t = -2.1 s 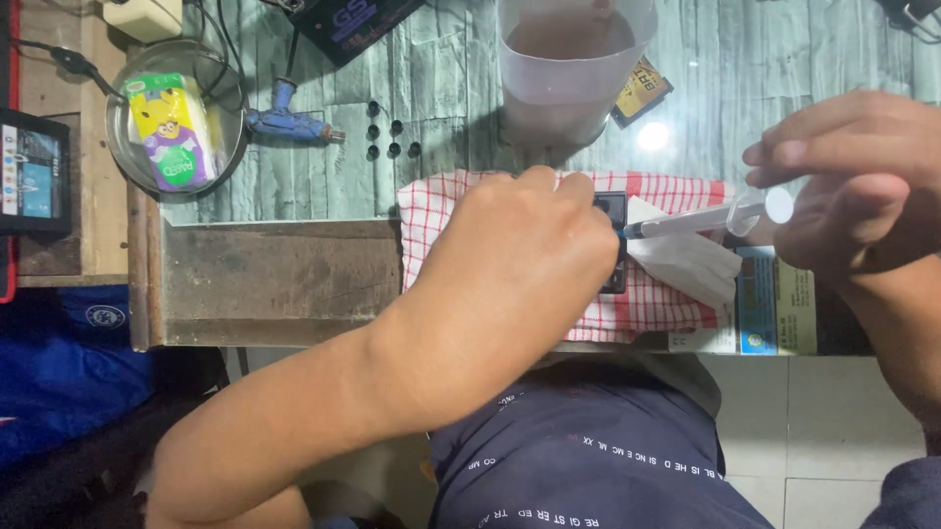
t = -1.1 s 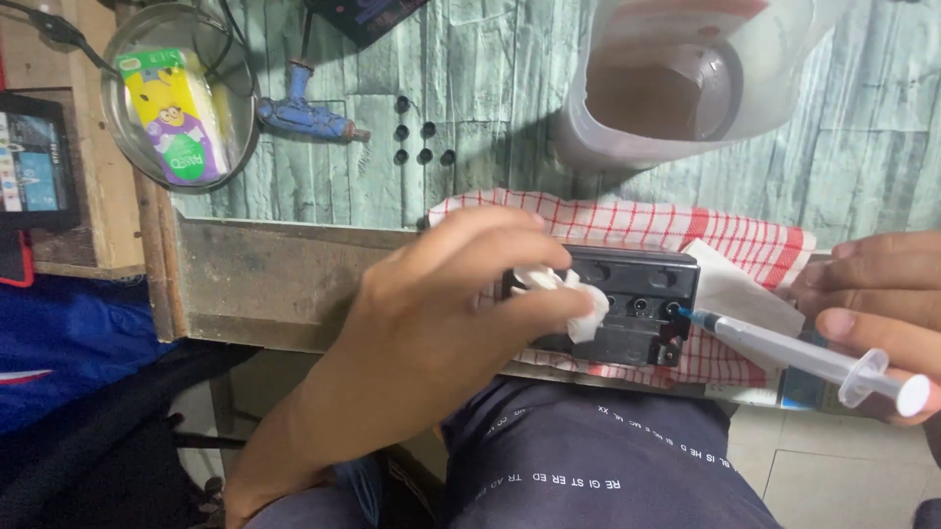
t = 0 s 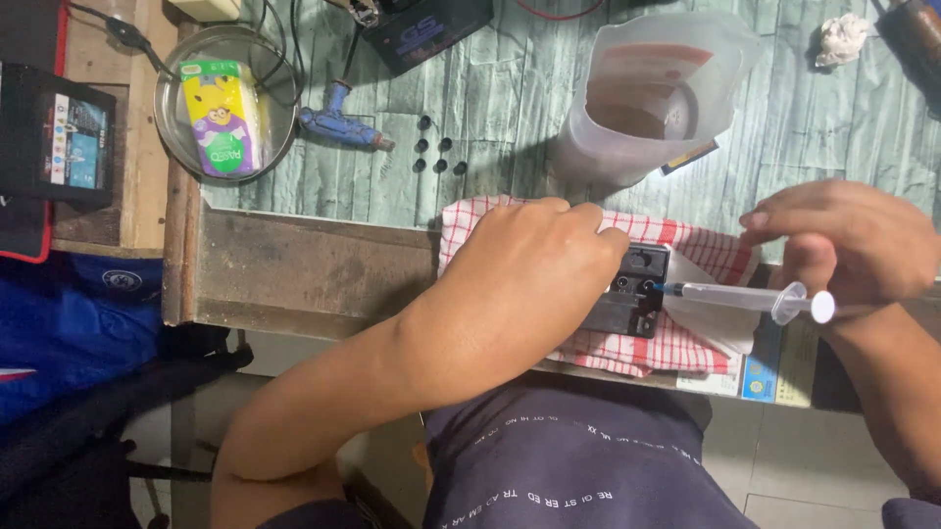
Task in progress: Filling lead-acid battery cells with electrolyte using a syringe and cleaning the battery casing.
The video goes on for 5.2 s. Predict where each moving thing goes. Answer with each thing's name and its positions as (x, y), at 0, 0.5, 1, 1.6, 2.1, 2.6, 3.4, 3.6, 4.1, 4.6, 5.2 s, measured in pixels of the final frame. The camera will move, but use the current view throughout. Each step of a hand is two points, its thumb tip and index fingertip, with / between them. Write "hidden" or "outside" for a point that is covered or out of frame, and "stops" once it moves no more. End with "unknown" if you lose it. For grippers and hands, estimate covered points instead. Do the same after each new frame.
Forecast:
crumpled white tissue wad: hidden (539, 246) hidden hidden (512, 227) hidden hidden hidden hidden (542, 269) (554, 261)
left hand: (552, 264)/(572, 284) (518, 260)/(515, 246) (536, 271)/(534, 318) (514, 270)/(556, 303) (495, 227)/(512, 233) (488, 275)/(547, 284) (513, 287)/(524, 321) (514, 285)/(534, 312) (467, 265)/(492, 275) (500, 255)/(511, 268) (516, 264)/(517, 267)
right hand: (816, 240)/(766, 220) (860, 187)/(784, 178) (872, 218)/(776, 190) (839, 224)/(772, 209) (858, 245)/(791, 211) (876, 278)/(794, 231) (786, 294)/(812, 246) (780, 281)/(817, 245) (786, 255)/(811, 245) (747, 260)/(793, 242) (794, 216)/(763, 210)

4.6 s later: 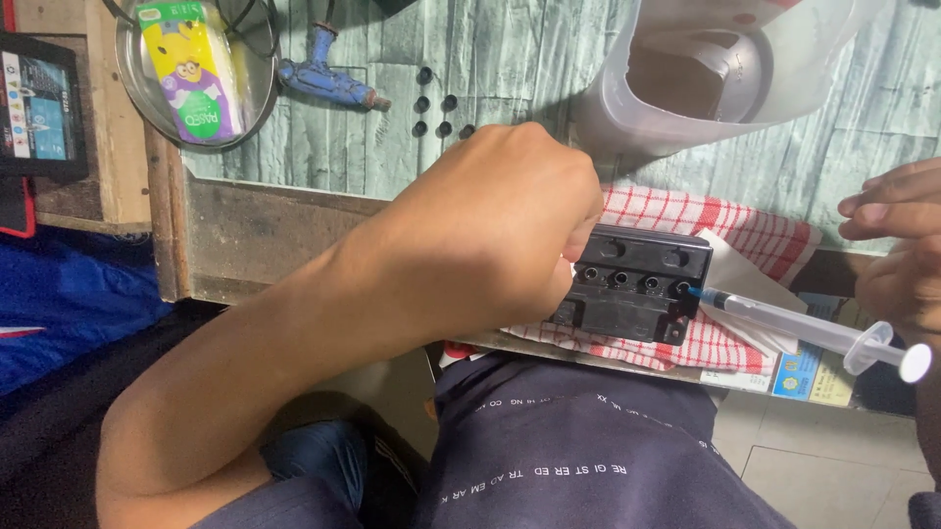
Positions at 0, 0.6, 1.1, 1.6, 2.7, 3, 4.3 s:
left hand: (519, 251)/(532, 266) (539, 259)/(539, 265) (605, 280)/(563, 299) (544, 275)/(555, 307) (472, 281)/(523, 310) (484, 300)/(536, 309) (626, 282)/(641, 307)
right hand: (807, 237)/(870, 219) (895, 203)/(848, 189) (922, 201)/(851, 189) outside/(852, 183) (895, 236)/(857, 222) (895, 253)/(845, 215) outside/(835, 214)

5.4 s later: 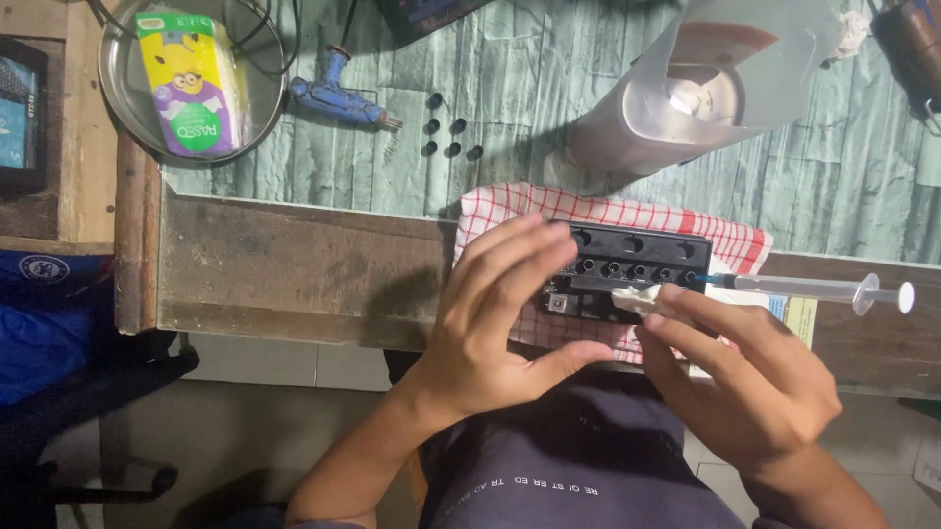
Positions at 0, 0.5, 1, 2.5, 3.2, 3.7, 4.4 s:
black lead-acid battery with open cells: (626, 273) (626, 273) (626, 273) (626, 273) (626, 273) (620, 274) (649, 242)
clear plastic syringe: (809, 289) (809, 289) (809, 289) (809, 289) (809, 289) (809, 289) (849, 247)
crumpled white tissue wad: (637, 297) (573, 275) (570, 299) hidden (779, 209) stops
gold and black battery label strip: hidden hidden hidden (706, 145) (774, 89) stops
left hand: (611, 350)/(566, 252) (562, 297)/(552, 206) (579, 303)/(549, 205) (568, 305)/(584, 262) (613, 343)/(534, 209) (605, 339)/(586, 214) (595, 343)/(552, 197)
right hand: (649, 319)/(653, 327) (590, 314)/(603, 288) (585, 285)/(574, 262) (764, 219)/(775, 224) (753, 113)/(777, 77) (873, 333)/(788, 209) (661, 309)/(697, 201)

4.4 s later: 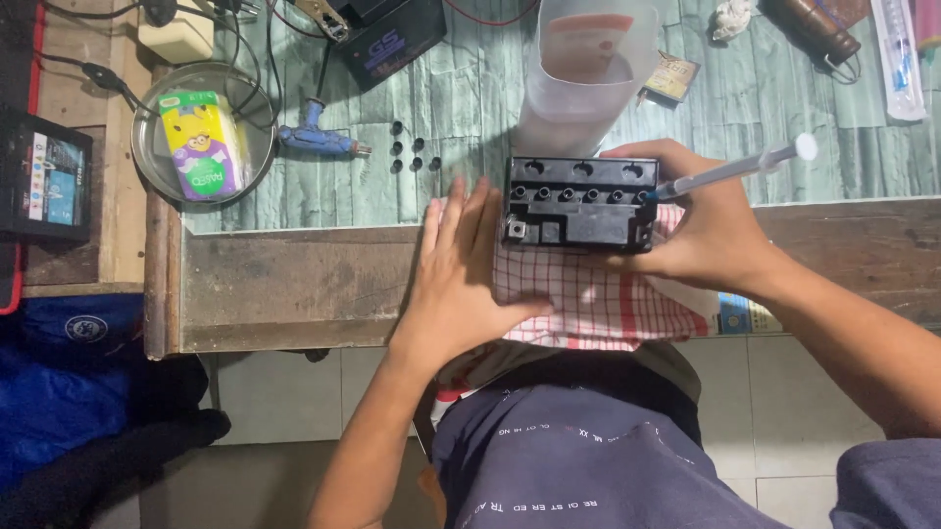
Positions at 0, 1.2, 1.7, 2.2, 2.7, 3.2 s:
black lead-acid battery with open cells: (581, 204) (565, 170) (565, 170) (563, 171) (561, 144) (583, 134)
clear plastic syringe: (732, 169) (693, 120) (693, 120) (685, 122) (677, 85) (708, 68)
folded white tissue sheet: hidden (646, 272) (762, 153) (752, 128) stops
left hand: (558, 308)/(492, 180) (553, 318)/(489, 246) (570, 298)/(499, 254) (554, 244)/(477, 167) (554, 199)/(501, 145) (518, 239)/(445, 147)
right hand: (599, 258)/(609, 161) (627, 275)/(641, 207) (771, 125)/(819, 73) (612, 240)/(621, 140) (595, 200)/(617, 120) (780, 129)/(799, 84)

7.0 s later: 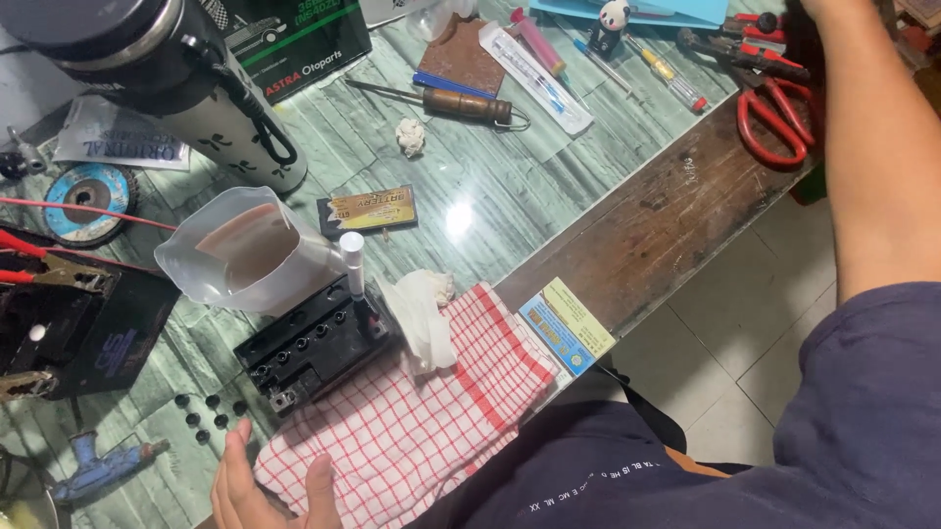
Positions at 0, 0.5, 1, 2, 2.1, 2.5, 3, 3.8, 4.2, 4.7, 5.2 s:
red and white checked cloth: (407, 419) (407, 419) (407, 419) (407, 419) (407, 419) (398, 450) outside (433, 371) (491, 245) stops
gold and black battery label strip: (368, 212) (368, 212) (368, 212) (422, 316) (428, 328) (455, 378) (436, 398) (415, 410) (410, 418) (408, 437) (404, 439)
yellow and black utility knife: hidden (593, 186) (484, 268) (509, 327) (512, 333) (523, 359) (486, 397) (545, 253) (574, 181) (500, 323) (478, 324)
left hand: (323, 453)/(232, 434) (315, 457)/(245, 435) (303, 475)/(254, 449) (305, 477)/(278, 458) (321, 467)/(273, 449) (362, 476)/(332, 487) outside (423, 443)/(421, 424) (416, 443)/(405, 431) (404, 455)/(389, 444) (412, 463)/(372, 439)

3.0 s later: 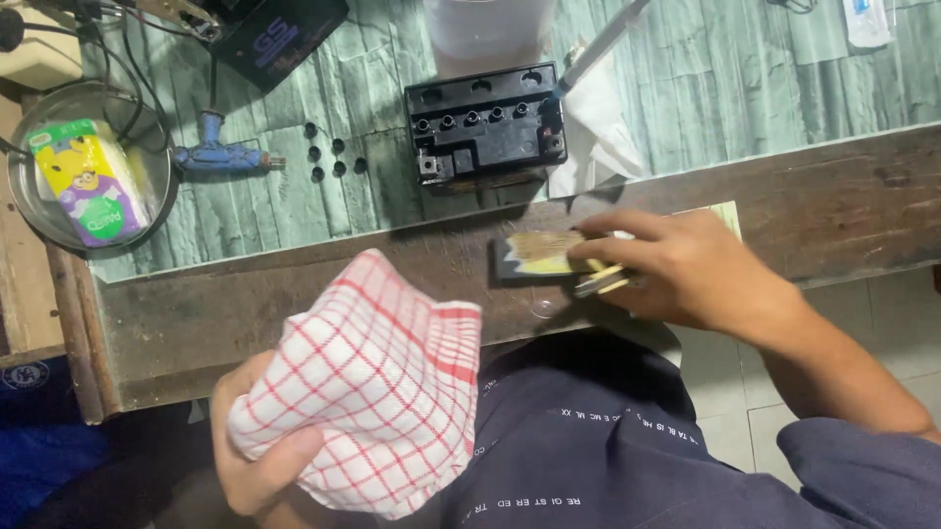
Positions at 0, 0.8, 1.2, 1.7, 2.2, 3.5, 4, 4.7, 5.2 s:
clear plastic syringe: (603, 43) (603, 43) (603, 43) (603, 43) (603, 43) (603, 43) (603, 43) (611, 35) (614, 24)
red and white checked cloth: (368, 389) (609, 213) (758, 104) stops
gold and black battery label strip: (551, 256) (536, 252) (516, 261) (508, 275) (501, 276) (507, 273) (487, 259) stops
yellow and black utility knife: (606, 279) (766, 162) (860, 92) (680, 209) (644, 202) (640, 258) (605, 239) (641, 228) (641, 228)
left hand: (318, 441)/(307, 374) (528, 286)/(535, 268) (510, 286)/(508, 269) (499, 289)/(493, 271) (504, 299)/(476, 259) (528, 304)/(483, 252) (529, 297)/(452, 222) (467, 298)/(405, 242) (634, 69)/(600, 16)

